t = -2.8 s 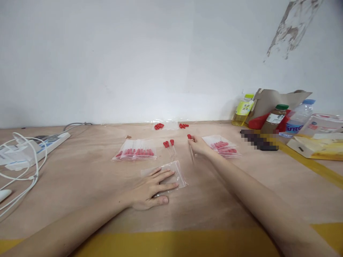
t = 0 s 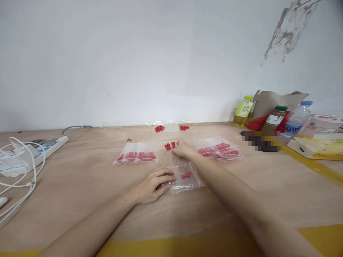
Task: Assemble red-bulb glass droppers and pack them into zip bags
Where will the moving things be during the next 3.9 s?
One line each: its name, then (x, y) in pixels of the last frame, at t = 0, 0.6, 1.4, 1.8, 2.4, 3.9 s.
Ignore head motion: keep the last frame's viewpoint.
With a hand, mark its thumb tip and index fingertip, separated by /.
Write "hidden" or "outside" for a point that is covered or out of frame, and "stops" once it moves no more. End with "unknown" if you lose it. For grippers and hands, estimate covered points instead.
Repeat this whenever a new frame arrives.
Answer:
red-bulb glass dropper: (178, 149) (212, 153) (187, 174) (181, 176) stops
red-bulb glass dropper: (174, 151) (174, 151) (174, 151) (174, 151) (174, 149) (197, 166)
left hand: (170, 185)/(179, 179) (170, 184)/(179, 177) (170, 184)/(177, 172) (170, 184)/(179, 175) (171, 185)/(178, 176) (171, 184)/(177, 169)
right hand: (172, 151)/(174, 146) (210, 150)/(216, 142) (193, 171)/(194, 165) (197, 167)/(194, 169) (174, 151)/(171, 148) (201, 167)/(205, 164)

